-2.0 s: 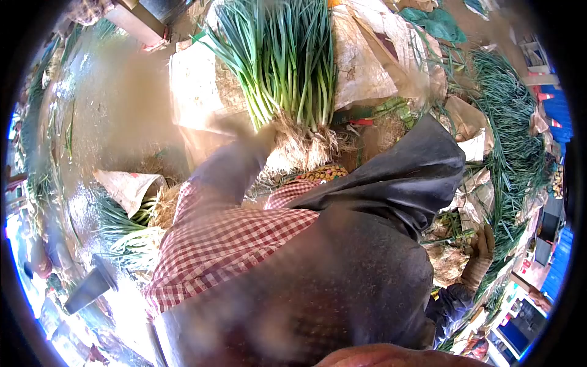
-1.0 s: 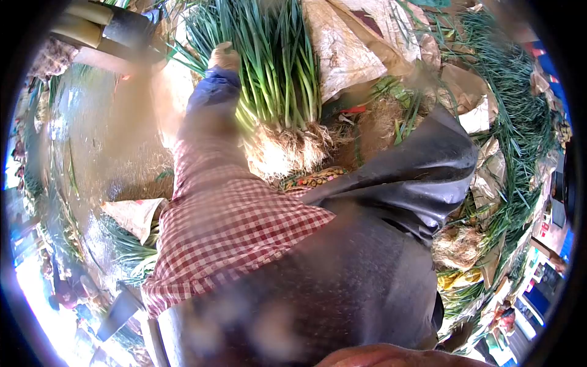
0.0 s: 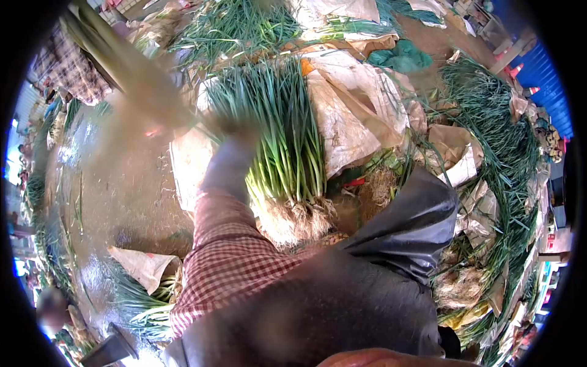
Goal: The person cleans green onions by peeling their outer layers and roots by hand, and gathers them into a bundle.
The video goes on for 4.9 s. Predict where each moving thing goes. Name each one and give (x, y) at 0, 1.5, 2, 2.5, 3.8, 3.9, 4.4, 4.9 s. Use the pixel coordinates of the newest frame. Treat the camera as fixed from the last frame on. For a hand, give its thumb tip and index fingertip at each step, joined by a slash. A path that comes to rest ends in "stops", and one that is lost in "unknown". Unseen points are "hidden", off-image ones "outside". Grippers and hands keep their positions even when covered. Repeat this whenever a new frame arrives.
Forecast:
left hand: (249, 140)/(246, 140) (282, 116)/(282, 115) (300, 127)/(295, 115) (291, 138)/(288, 135) (510, 251)/(517, 242) (503, 258)/(508, 251) (488, 274)/(489, 274) (477, 282)/(478, 281)
right hand: (414, 264)/(417, 255) (423, 286)/(425, 279) (425, 287)/(427, 280) (424, 296)/(426, 291) (458, 285)/(457, 273) (429, 265)/(426, 259) (447, 311)/(448, 306) (485, 271)/(492, 273)

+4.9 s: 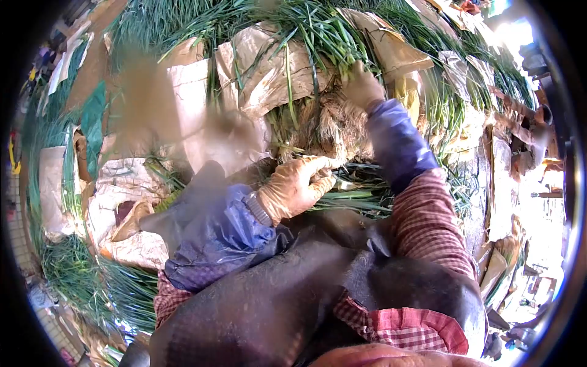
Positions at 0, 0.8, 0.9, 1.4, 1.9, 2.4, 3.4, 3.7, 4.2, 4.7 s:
small bunch of green onions: hidden hidden hidden hidden hidden (380, 104) (378, 121) (371, 131) (357, 114) (365, 127)
large bunch of unpeeled green onions: (341, 50) (378, 56) (400, 86) stops
left hand: (331, 179)/(334, 167) (355, 202)/(358, 190) (353, 198)/(353, 184) (357, 194)/(363, 180) (386, 217)/(391, 207) (340, 148)/(347, 152) (356, 181)/(357, 161) (352, 175)/(353, 167) (326, 148)/(331, 142) (347, 163)/(358, 164)
right hand: (347, 82)/(359, 65) (338, 68)/(351, 51) (310, 65)/(326, 42) (378, 167)/(371, 151) (397, 112)/(409, 112) (398, 152)/(398, 153) (381, 133)/(374, 129) (388, 138)/(387, 130) (353, 180)/(357, 174) (392, 156)/(394, 138)

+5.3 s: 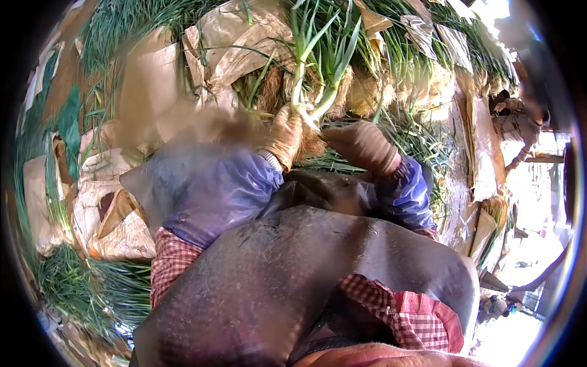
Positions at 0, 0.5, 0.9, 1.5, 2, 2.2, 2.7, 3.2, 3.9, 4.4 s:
small bunch of green onions: (312, 81) (314, 85) (322, 93) (312, 85) (312, 92) (310, 86) (310, 86) (305, 81) (325, 97) (326, 99)
left hand: (299, 106)/(308, 107) (301, 105)/(317, 106) (314, 120)/(328, 131) (299, 111)/(311, 121) (304, 110)/(314, 120) (300, 110)/(311, 116) (312, 116)/(314, 117) (313, 119)/(318, 107) (321, 130)/(315, 118) (311, 127)/(310, 124)
right hand: (333, 143)/(324, 135) (362, 112)/(356, 105) (302, 100)/(294, 98) (325, 111)/(319, 115) (334, 112)/(314, 116) (315, 114)/(310, 111) (338, 116)/(334, 111) (460, 134)/(464, 133) (336, 170)/(327, 166) (328, 157)/(324, 152)

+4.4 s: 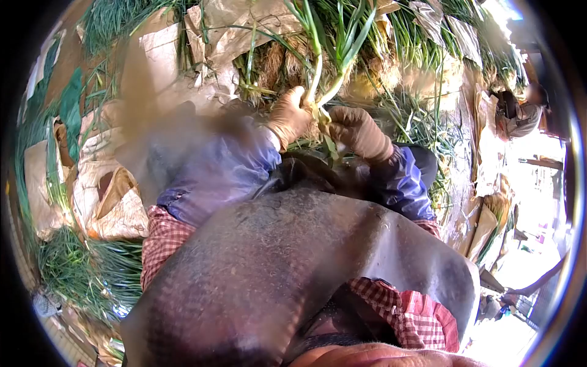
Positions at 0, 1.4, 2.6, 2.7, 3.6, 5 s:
small bunch of green onions: (327, 73) (306, 66) (312, 63) (317, 64) (322, 77) (341, 85)
left hand: (311, 103)/(310, 100) (313, 93)/(328, 96) (324, 102)/(328, 99) (326, 104)/(330, 101) (322, 105)/(326, 104) (330, 137)/(343, 126)
right hand: (327, 132)/(323, 127) (364, 88)/(352, 92) (385, 118)/(386, 114) (413, 125)/(413, 112) (321, 99)/(318, 100) (364, 91)/(359, 87)

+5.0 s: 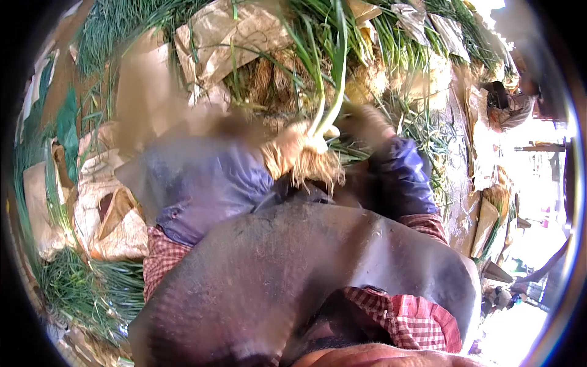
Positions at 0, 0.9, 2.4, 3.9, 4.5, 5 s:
small bunch of green onions: (327, 96) (267, 61) (274, 78) (254, 68) (252, 58) (260, 36)
left hand: (321, 148)/(333, 136) (297, 100)/(300, 94) (292, 97)/(299, 91) (257, 87)/(265, 85) (247, 89)/(256, 85) (254, 71)/(261, 67)
right hand: (352, 100)/(347, 96) (370, 60)/(379, 66) (324, 91)/(321, 94) (381, 194)/(383, 194) (365, 187)/(370, 186) (397, 196)/(402, 196)

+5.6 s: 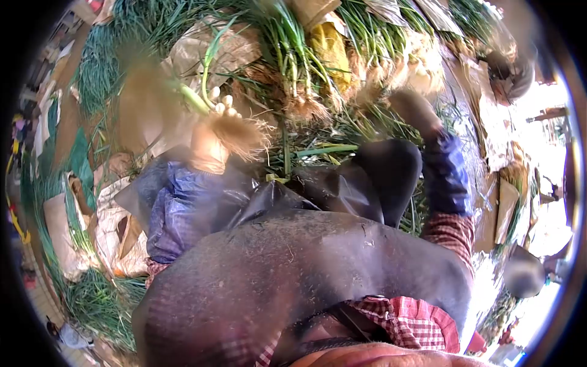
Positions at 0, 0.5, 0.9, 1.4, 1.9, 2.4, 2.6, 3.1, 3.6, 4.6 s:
small bunch of green onions: (197, 92) (157, 101) (211, 107) (217, 115) (220, 112) (207, 112) (214, 111) (231, 114) (225, 120) (257, 122)
single green onion: hidden (320, 26) (258, 66) (250, 69) (256, 76) (211, 81) (224, 75) (266, 74) (246, 82) hidden
left hand: (222, 110)/(222, 94) (184, 117)/(182, 99) (247, 127)/(245, 117) (251, 132)/(257, 128) (239, 136)/(254, 129) (226, 128)/(241, 122) (241, 132)/(252, 128) (262, 140)/(263, 131) (255, 129)/(255, 125) (283, 170)/(287, 164)
right hand: (393, 107)/(391, 104) (332, 45)/(339, 51) (250, 98)/(251, 102) (248, 85)/(247, 87) (272, 69)/(271, 63) (314, 51)/(314, 46) (331, 52)/(330, 47) (259, 109)/(259, 107) (252, 122)/(259, 124) (278, 68)/(282, 69)

